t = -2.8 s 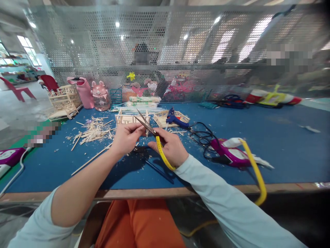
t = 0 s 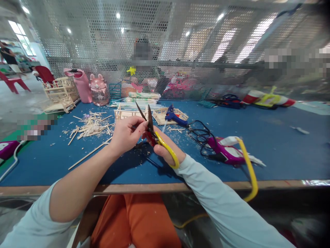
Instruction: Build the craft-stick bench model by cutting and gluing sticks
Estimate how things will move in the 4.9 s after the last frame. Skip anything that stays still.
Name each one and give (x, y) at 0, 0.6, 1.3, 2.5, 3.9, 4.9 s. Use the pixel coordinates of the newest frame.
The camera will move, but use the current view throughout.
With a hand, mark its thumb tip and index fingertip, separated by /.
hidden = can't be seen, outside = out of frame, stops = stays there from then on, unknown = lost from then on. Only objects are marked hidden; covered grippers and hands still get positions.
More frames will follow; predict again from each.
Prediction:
scissors with red and yellow handles: (155, 136) (155, 136) (202, 161) (196, 149) stops
short wooden stick: (146, 124) (147, 126) (128, 110) (138, 123) (140, 125) (150, 114)
left hand: (147, 123)/(148, 126) (148, 124)/(149, 129) (127, 111)/(130, 109) (139, 127)/(137, 122) (122, 95)/(123, 95) (145, 116)/(149, 107)
right hand: (155, 148)/(140, 127) (152, 138)/(143, 133) (195, 159)/(202, 151) (139, 123)/(142, 126) (140, 127)/(140, 129) (151, 117)/(149, 116)

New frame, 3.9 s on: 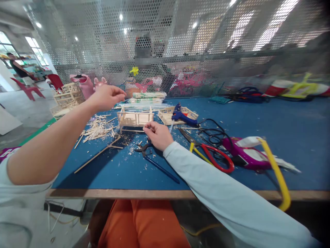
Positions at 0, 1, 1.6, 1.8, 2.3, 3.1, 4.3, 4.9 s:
short wooden stick: (144, 127) (154, 115) (154, 119) (154, 119) (153, 119) (150, 121) (152, 115) (150, 116)
left hand: (123, 98)/(125, 97) (149, 117)/(152, 107) (150, 117)/(154, 105) (150, 117)/(155, 105) (150, 117)/(156, 103) (150, 117)/(156, 104) (151, 116)/(152, 108) (145, 120)/(149, 108)
right hand: (144, 129)/(143, 131) (155, 119)/(152, 117) (155, 123)/(155, 124) (157, 124)/(157, 124) (152, 125)/(147, 125) (152, 129)/(149, 129) (152, 121)/(150, 121) (151, 120)/(151, 121)

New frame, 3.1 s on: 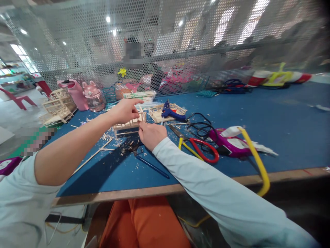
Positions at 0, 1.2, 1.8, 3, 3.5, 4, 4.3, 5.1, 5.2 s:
short wooden stick: (140, 121) (141, 115) (139, 116) (154, 112) (153, 113) (145, 116) (147, 115) (142, 132) (142, 132)
left hand: (138, 116)/(144, 103) (139, 116)/(141, 108) (134, 120)/(138, 108) (134, 118)/(137, 106) (134, 119)/(137, 107) (134, 119)/(137, 108) (132, 119)/(136, 106) (98, 103)/(98, 99) (93, 113)/(93, 111)
right hand: (141, 128)/(140, 128) (141, 120)/(140, 121) (140, 119)/(140, 121) (156, 116)/(153, 111) (153, 118)/(150, 112) (146, 122)/(140, 111) (148, 121)/(146, 110) (143, 134)/(143, 134) (144, 134)/(144, 136)

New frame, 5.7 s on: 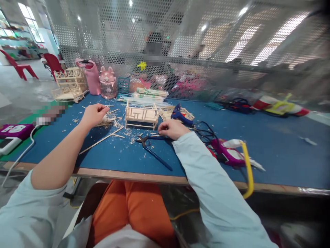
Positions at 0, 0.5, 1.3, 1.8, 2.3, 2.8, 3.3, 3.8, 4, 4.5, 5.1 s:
short wooden stick: (157, 129) (151, 124) (151, 117) (155, 119) (151, 116) (151, 118) (149, 125) (145, 129) (145, 129) (145, 129) hidden
short wooden stick: hidden hidden hidden hidden hidden hidden hidden hidden hidden (112, 111) (136, 128)
left hand: (109, 109)/(107, 112) (115, 101)/(115, 99) (151, 113)/(157, 105) (151, 111)/(157, 104) (148, 97)/(150, 94) (113, 105)/(112, 103) (82, 105)/(81, 108) (97, 114)/(98, 113) (110, 117)/(114, 117) (108, 116)/(110, 115) (135, 134)/(132, 136)
right hand: (159, 134)/(157, 133) (154, 129)/(155, 131) (151, 119)/(150, 121) (153, 123)/(152, 125) (151, 119)/(148, 125) (151, 119)/(149, 124) (152, 131)/(153, 134) (148, 128)/(152, 132) (148, 128)/(150, 131) (146, 128)/(148, 132) (142, 129)/(140, 129)

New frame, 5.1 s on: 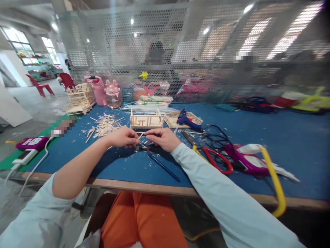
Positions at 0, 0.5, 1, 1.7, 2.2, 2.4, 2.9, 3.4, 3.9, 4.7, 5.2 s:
short wooden stick: (140, 136) (154, 128) (160, 120) (161, 119) (161, 118) (161, 119) (175, 115) (165, 120) (158, 124) (158, 123) (155, 122)
left hand: (139, 142)/(136, 145) (151, 133)/(149, 133) (147, 122)/(155, 108) (150, 120)/(158, 109) (151, 120)/(157, 108) (152, 121)/(157, 109) (139, 116)/(138, 111) (128, 121)/(129, 121) (131, 126)/(133, 119) (124, 117)/(123, 113) (126, 116)/(126, 113)
right hand: (146, 137)/(144, 137) (155, 125)/(155, 127) (160, 120)/(157, 121) (162, 121)/(159, 117) (162, 121)/(160, 120) (161, 120)/(160, 121) (178, 115)/(177, 114) (163, 119)/(163, 119) (157, 125)/(159, 126) (160, 124)/(157, 124) (157, 122)/(154, 122)

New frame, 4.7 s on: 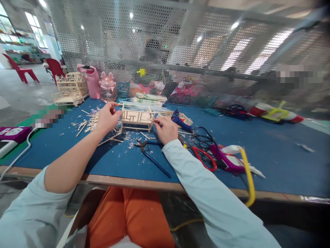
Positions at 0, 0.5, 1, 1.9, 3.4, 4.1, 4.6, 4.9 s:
scissors with red and yellow handles: (197, 154) (197, 154) (197, 154) (197, 154) (197, 154) (197, 154) (197, 154) (190, 151)
short wooden stick: hidden hidden hidden hidden (134, 132) (142, 126) (143, 131) (146, 129)
short wooden stick: (153, 121) (150, 120) (151, 121) (145, 126) (144, 134) (144, 127) (144, 133) (147, 130)
left hand: (119, 112)/(119, 107) (121, 111)/(122, 107) (129, 108)/(135, 96) (144, 125)/(144, 131) (135, 137)/(132, 138) (142, 123)/(141, 132) (145, 126)/(147, 129) (147, 127)/(147, 129)
right hand: (154, 122)/(152, 121) (152, 119)/(149, 120) (151, 120)/(149, 121) (144, 126)/(143, 128) (146, 139)/(142, 138) (142, 129)/(144, 130) (148, 135)/(142, 130) (190, 155)/(191, 149)

